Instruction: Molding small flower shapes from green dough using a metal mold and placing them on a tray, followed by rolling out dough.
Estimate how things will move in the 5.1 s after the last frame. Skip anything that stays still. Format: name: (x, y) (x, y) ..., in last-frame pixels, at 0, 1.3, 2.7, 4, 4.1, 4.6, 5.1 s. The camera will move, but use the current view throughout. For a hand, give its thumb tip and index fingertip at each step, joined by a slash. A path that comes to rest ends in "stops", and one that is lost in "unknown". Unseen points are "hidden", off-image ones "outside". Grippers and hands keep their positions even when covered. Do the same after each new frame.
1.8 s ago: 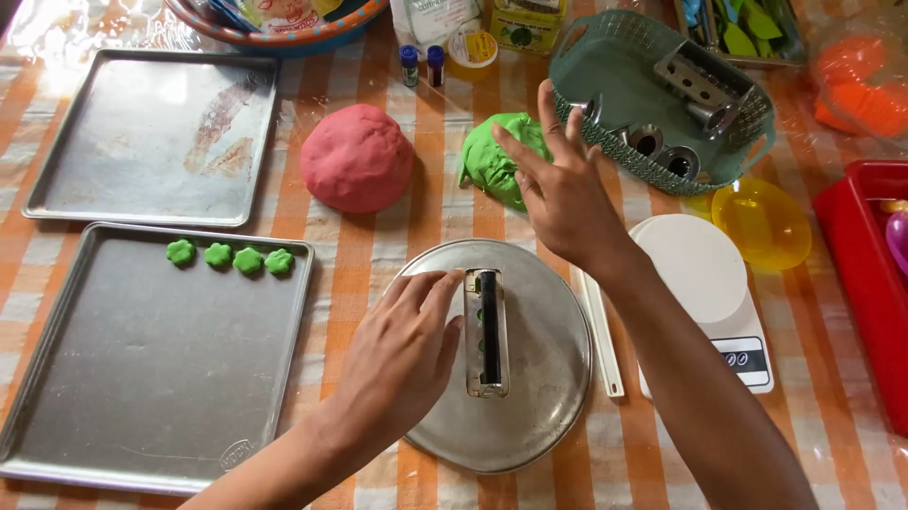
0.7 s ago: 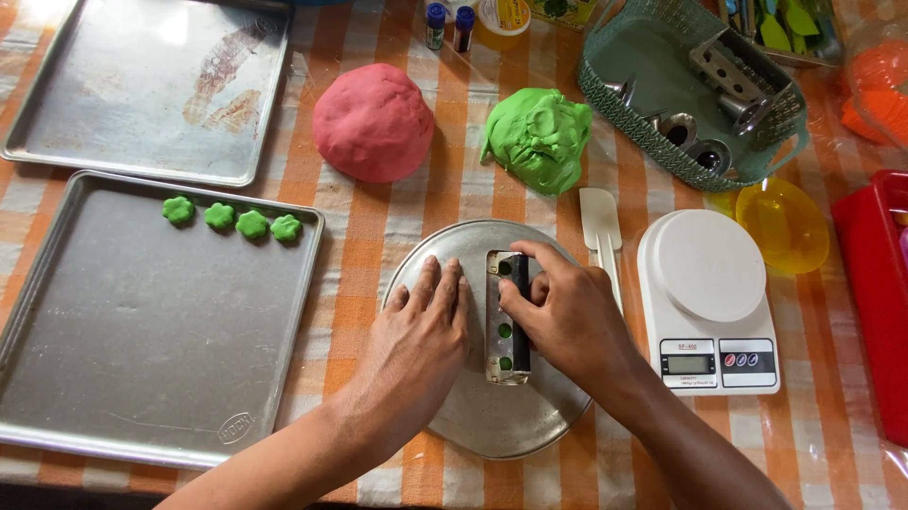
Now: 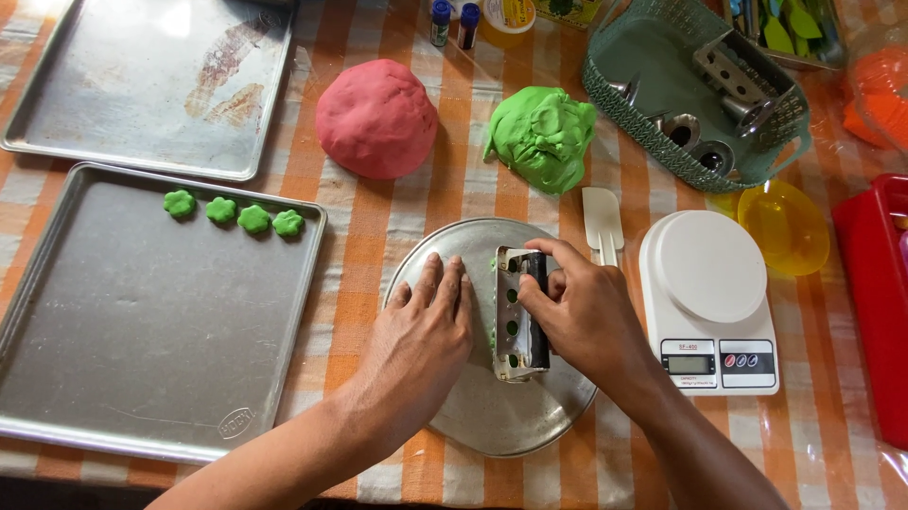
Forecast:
metal flower mold with black handle: (519, 313) (537, 306) (541, 321) (514, 322) (514, 324) (517, 331) (510, 333)
green dough flower: (514, 360) hidden hidden hidden hidden hidden (490, 382)
left hand: (454, 325)/(464, 272) (490, 350)/(493, 336) (477, 321)/(508, 266) (521, 353)/(521, 284) (525, 353)/(523, 286) (525, 360)/(531, 293) (528, 336)/(522, 279)
right hand: (524, 279)/(521, 250) (546, 270)/(540, 245) (558, 291)/(553, 260) (525, 315)/(551, 242) (516, 312)/(535, 246) (515, 323)/(530, 278) (555, 323)/(537, 319)

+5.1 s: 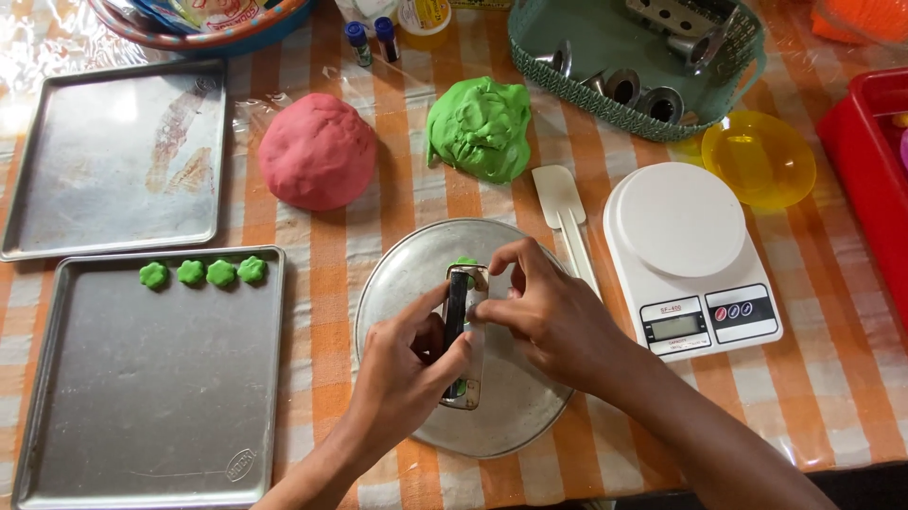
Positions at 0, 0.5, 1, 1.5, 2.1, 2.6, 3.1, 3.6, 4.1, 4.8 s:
left hand: (471, 338)/(464, 280) (470, 334)/(470, 281) (470, 332)/(480, 286) (468, 330)/(481, 292) (469, 338)/(475, 283) (466, 326)/(465, 280) (463, 335)/(463, 280) (463, 331)/(463, 277) (462, 333)/(469, 282) (469, 325)/(475, 292)
right hand: (509, 317)/(487, 316) (494, 318)/(491, 322) (493, 315)/(494, 321) (484, 310)/(493, 319) (482, 323)/(506, 326) (479, 318)/(483, 321) (503, 304)/(484, 318) (499, 316)/(489, 322) (482, 318)/(494, 326) (483, 319)/(479, 324)

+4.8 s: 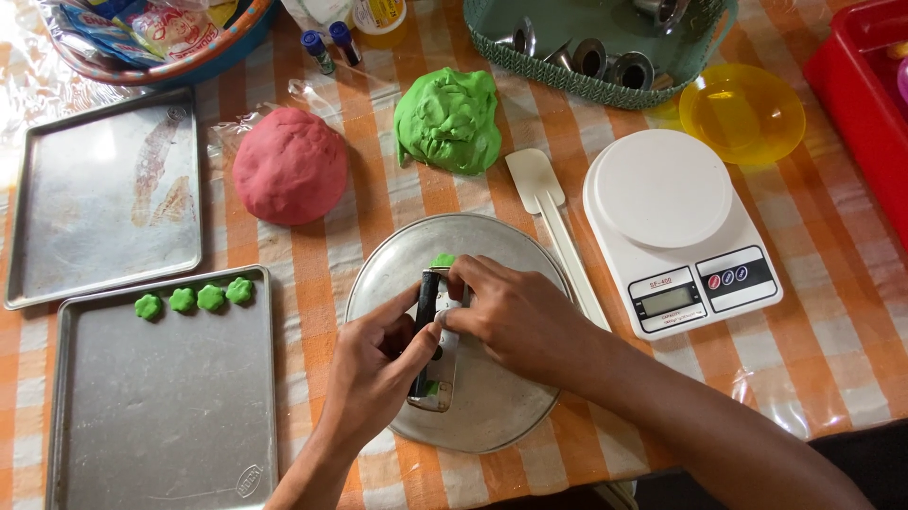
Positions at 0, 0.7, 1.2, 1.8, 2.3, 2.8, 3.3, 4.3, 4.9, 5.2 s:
right hand: (462, 316)/(459, 321) (463, 313)/(472, 321) (469, 312)/(457, 320) (472, 308)/(466, 316) (473, 317)/(475, 324) (469, 319)/(473, 326) (472, 314)/(477, 326) (481, 319)/(474, 326) (478, 306)/(486, 325) (478, 306)/(465, 310)

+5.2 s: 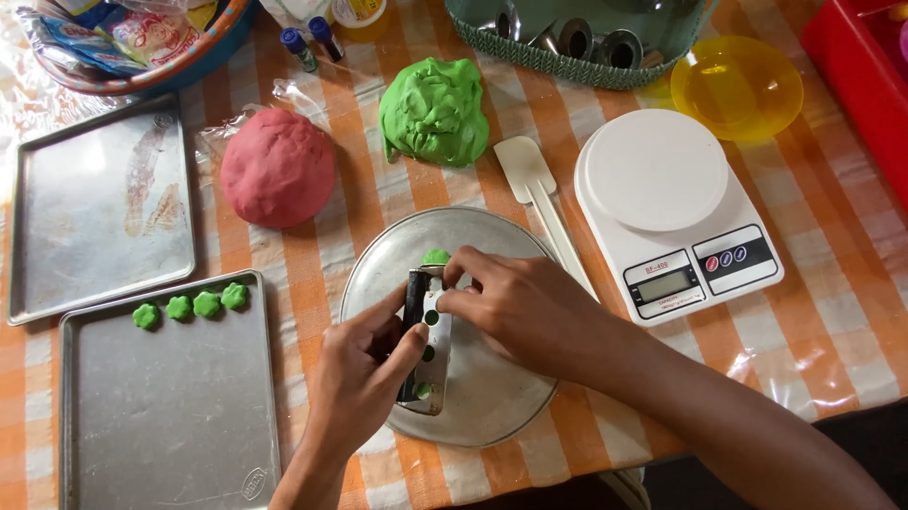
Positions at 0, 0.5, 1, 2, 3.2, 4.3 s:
metal flower mold with black handle: (426, 340) (422, 338) (423, 337) (408, 329) (409, 332) (417, 329)
green dough flower: (431, 317) hidden hidden (449, 315) (450, 307) (451, 307)
left hand: (424, 329)/(428, 282) (423, 325)/(428, 284) (419, 327)/(416, 281) (405, 320)/(396, 272) (408, 327)/(394, 276) (415, 324)/(402, 272)
right hand: (468, 300)/(455, 304) (471, 313)/(448, 316) (461, 327)/(460, 308) (457, 320)/(466, 319) (429, 320)/(449, 292) (460, 368)/(439, 340)

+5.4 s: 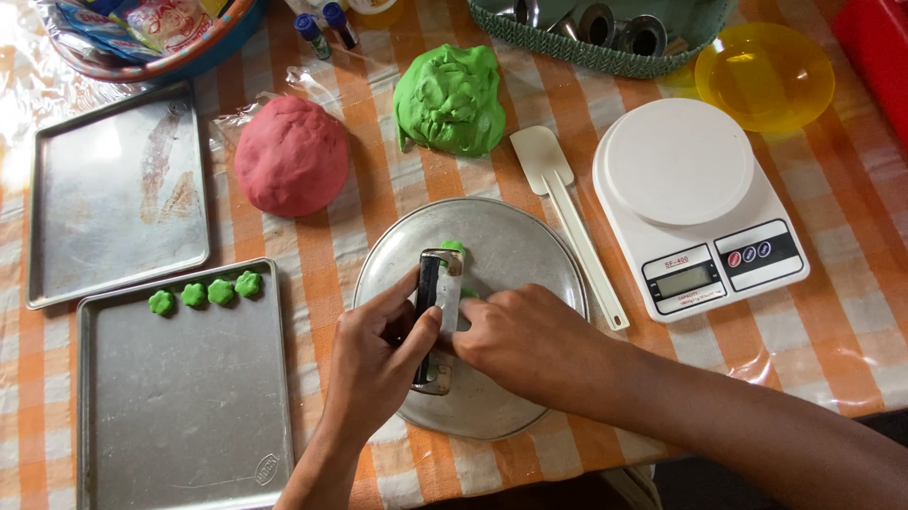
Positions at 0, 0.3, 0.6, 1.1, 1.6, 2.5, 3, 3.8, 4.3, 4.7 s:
metal flower mold with black handle: (437, 320) (425, 323) (426, 324) (420, 322) stops
green dough flower: hidden hidden (427, 340) (423, 338) (423, 339) (427, 342) (426, 339) (455, 343) (466, 356) (468, 357)
left hand: (436, 311)/(434, 266) (424, 306)/(432, 298) (423, 309)/(430, 277) (415, 310)/(405, 264) (416, 310)/(406, 264) (420, 314)/(413, 264) (415, 315)/(402, 263) (414, 320)/(402, 268) (413, 320)/(397, 266) (411, 321)/(408, 270)
right hand: (479, 337)/(482, 345) (458, 337)/(477, 343) (470, 345)/(445, 328) (444, 361)/(436, 324) (446, 365)/(440, 323) (448, 355)/(442, 327) (438, 360)/(432, 331) (453, 351)/(449, 340) (470, 368)/(461, 351) (485, 373)/(480, 350)

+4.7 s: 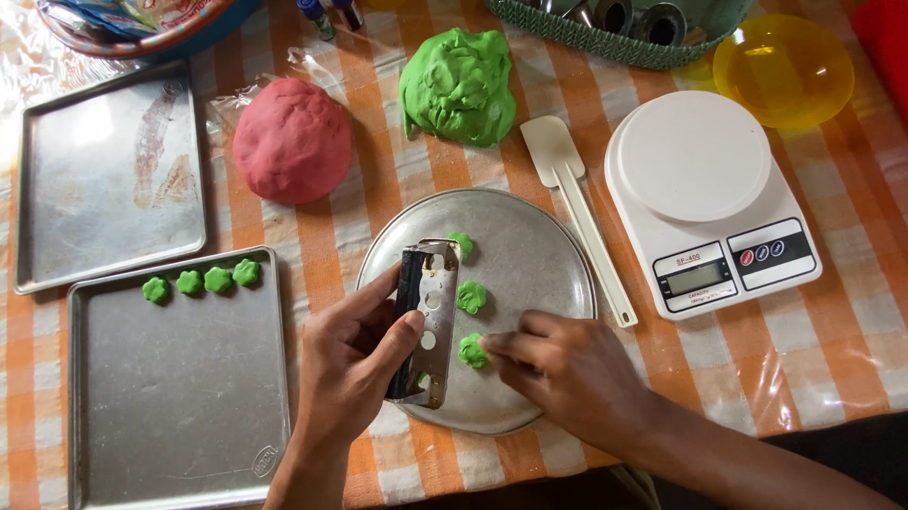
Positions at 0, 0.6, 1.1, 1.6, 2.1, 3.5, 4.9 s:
metal flower mold with black handle: (424, 323) (420, 321) (415, 322) (394, 316) (359, 304) (450, 248) (531, 120)
green dough flower: (424, 381) (421, 380) (433, 362) (444, 347) (431, 334) hidden (428, 337)
left hand: (418, 316)/(414, 264) (411, 313)/(402, 258) (407, 323)/(396, 257) (379, 313)/(370, 248) (351, 309)/(333, 248) (419, 340)/(465, 250) (444, 355)/(425, 327)
right hand: (490, 369)/(485, 347) (469, 342)/(465, 329) (420, 370)/(464, 385) (439, 363)/(447, 367) (432, 351)/(432, 317) (459, 310)/(479, 289) (467, 240)/(470, 186)

